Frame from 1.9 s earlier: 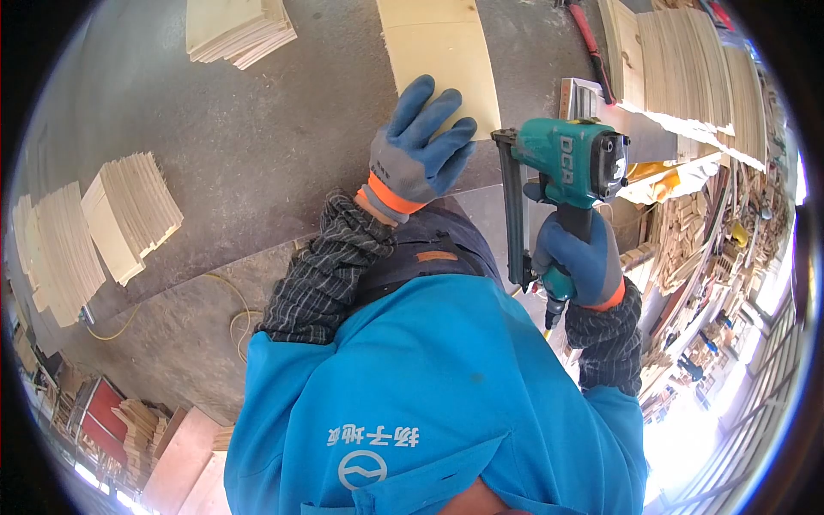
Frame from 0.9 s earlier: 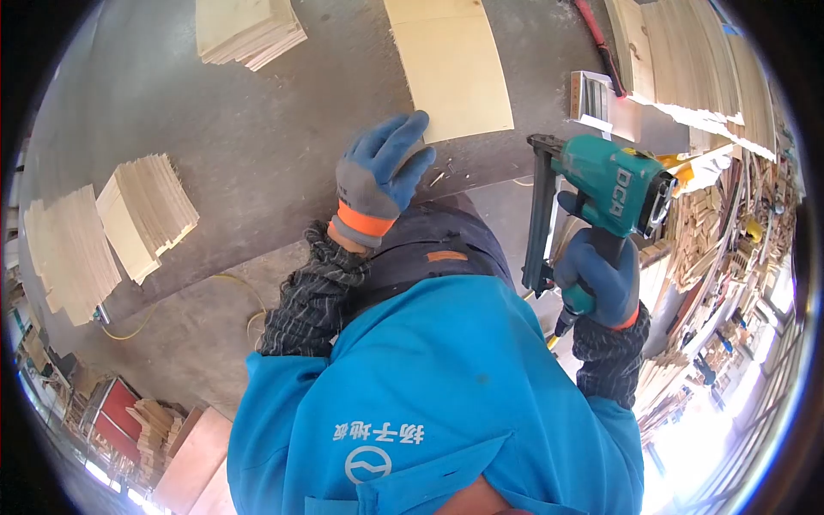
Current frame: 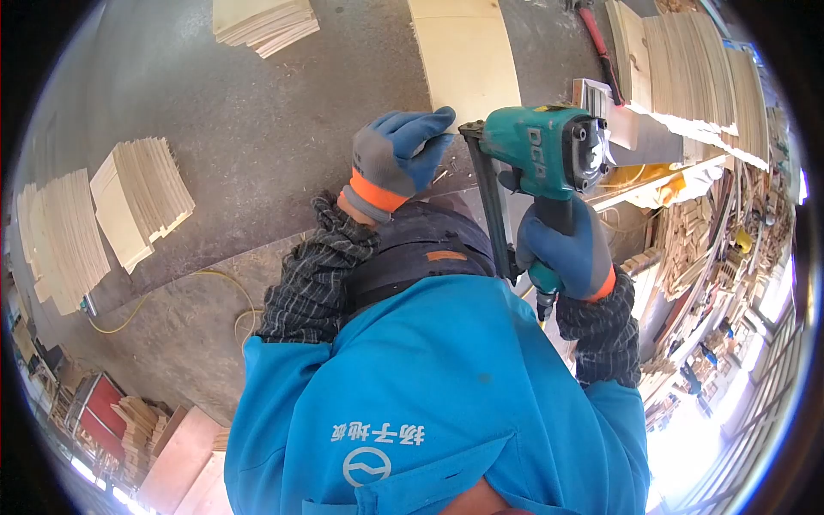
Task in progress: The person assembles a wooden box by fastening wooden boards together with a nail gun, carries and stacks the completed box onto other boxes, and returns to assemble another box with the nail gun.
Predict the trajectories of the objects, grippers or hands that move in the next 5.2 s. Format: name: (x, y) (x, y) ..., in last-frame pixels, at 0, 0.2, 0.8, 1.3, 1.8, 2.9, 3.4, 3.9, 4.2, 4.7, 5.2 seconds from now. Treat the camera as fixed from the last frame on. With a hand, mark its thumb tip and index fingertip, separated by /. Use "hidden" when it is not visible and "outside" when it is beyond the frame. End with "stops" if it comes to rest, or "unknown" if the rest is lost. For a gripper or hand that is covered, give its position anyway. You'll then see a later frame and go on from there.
teal nail gun: (541, 157) (535, 154) (539, 154) (556, 151) (557, 152) (606, 158) (549, 121) stops
U-shaped wooden box frame: (466, 58) (466, 56) (465, 54) (463, 53) (463, 52) (465, 54) (469, 30) (469, 30) (457, 15) (402, 43) (405, 64)
left hand: (446, 139)/(450, 119) (445, 137)/(449, 118) (444, 135)/(449, 117) (443, 136)/(446, 117) (442, 134)/(446, 117) (442, 135)/(447, 118) (440, 150)/(423, 110) (478, 163)/(447, 112) (469, 153)/(439, 117) (412, 165)/(431, 165) (432, 144)/(416, 121)
right hand: (526, 227)/(524, 220) (522, 225)/(521, 217) (527, 227)/(522, 216) (541, 218)/(527, 193) (543, 219)/(528, 194) (583, 217)/(569, 190) (550, 151)/(572, 123) (526, 147)/(534, 115) (523, 145)/(528, 108) (477, 161)/(466, 119) (474, 188)/(471, 143)

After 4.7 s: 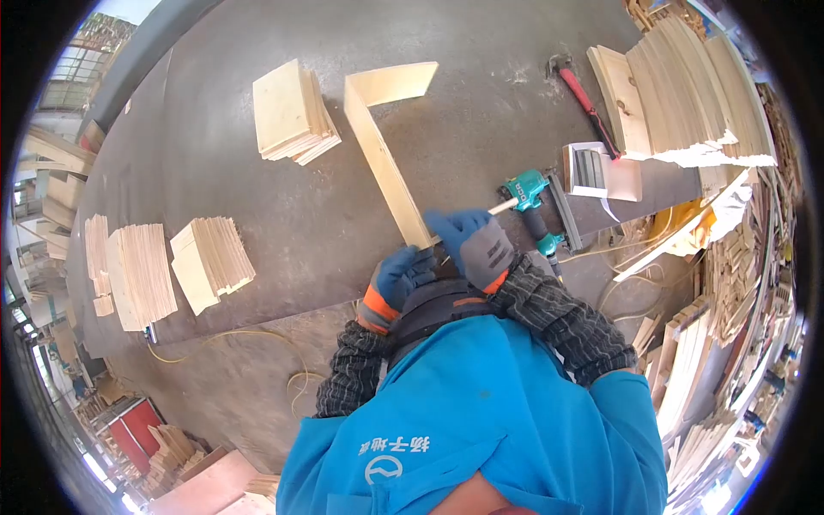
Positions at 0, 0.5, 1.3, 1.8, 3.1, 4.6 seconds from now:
U-shaped wooden box frame: (384, 161) (395, 173) (443, 125) (444, 119) (383, 87) (460, 183)
long plywood board: (621, 103) (621, 103) (621, 103) (621, 99) (437, 89) (419, 99)
left hand: (407, 252)/(426, 251) (431, 233)/(421, 214) (434, 229)/(418, 192) (439, 206)/(432, 192) (443, 156)/(421, 130) (433, 191)/(427, 176)
right hand: (445, 246)/(429, 216) (447, 268)/(435, 234) (517, 195)/(528, 162) (619, 143)/(644, 133) (512, 137)/(491, 136) (500, 174)/(485, 141)

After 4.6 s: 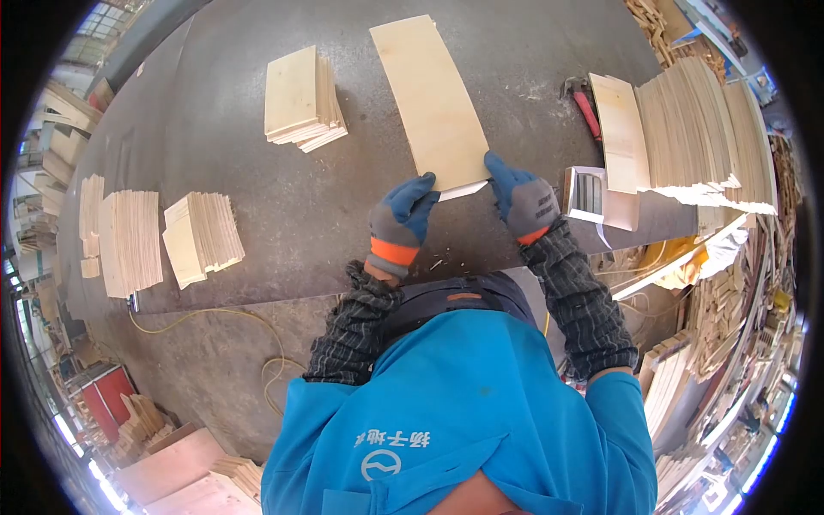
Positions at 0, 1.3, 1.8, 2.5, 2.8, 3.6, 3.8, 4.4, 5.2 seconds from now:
teal nail gun: hidden hidden hidden hidden hidden (528, 212) (532, 212) (561, 194) (548, 187)
U-shaped wooden box frame: (461, 192) (455, 194) (457, 191) (456, 191) (459, 189) hidden hidden (394, 97) (392, 114)
left hand: (433, 196)/(430, 181) (428, 195)/(425, 181) (430, 196)/(427, 183) (432, 199)/(427, 183) (458, 193)/(453, 167) (461, 189)/(458, 172) stops
right hand: (502, 188)/(492, 154) (499, 192)/(486, 165) (496, 192)/(486, 165) (495, 189)/(485, 165) (497, 191)/(485, 165) (511, 235)/(546, 207) (519, 237)/(547, 210) (535, 233)/(526, 215) (518, 222)/(512, 210)

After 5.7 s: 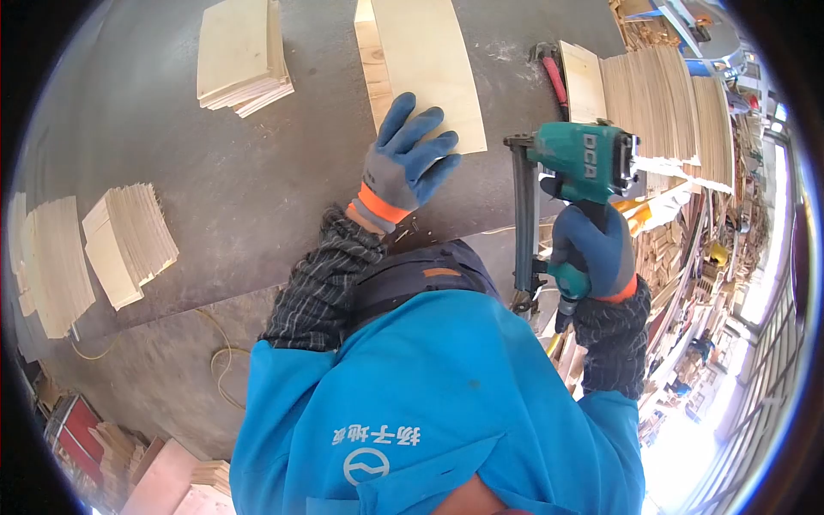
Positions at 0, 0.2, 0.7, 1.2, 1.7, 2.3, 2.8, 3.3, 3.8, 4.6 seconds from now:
teal nail gun: (582, 164) (581, 170) (500, 166) (482, 165) (477, 164) (504, 168) (506, 169) (528, 169) (561, 174) (516, 187)
U-shaped wooden box frame: (372, 67) (372, 59) (370, 71) (367, 73) (365, 75) (366, 73) (367, 73) (369, 73) (371, 70) (482, 129)
long plywood board: (431, 68) (432, 74) (429, 78) (427, 77) (427, 77) (427, 78) (426, 79) (428, 80) (429, 79) (448, 101)
left hand: (448, 160)/(452, 141) (419, 139)/(409, 108) (420, 119)/(419, 118) (419, 119)/(422, 119) (417, 118)/(423, 118) (420, 122)/(423, 119) (419, 122)/(422, 120) (420, 121)/(424, 121) (420, 124)/(422, 123) (340, 125)/(324, 87)
right hand: (566, 218)/(550, 207) (565, 225)/(550, 207) (495, 224)/(480, 197) (473, 226)/(469, 219) (469, 222)/(464, 211) (497, 222)/(483, 198) (502, 222)/(487, 197) (516, 217)/(503, 198) (541, 215)/(533, 209) (518, 189)/(539, 169)

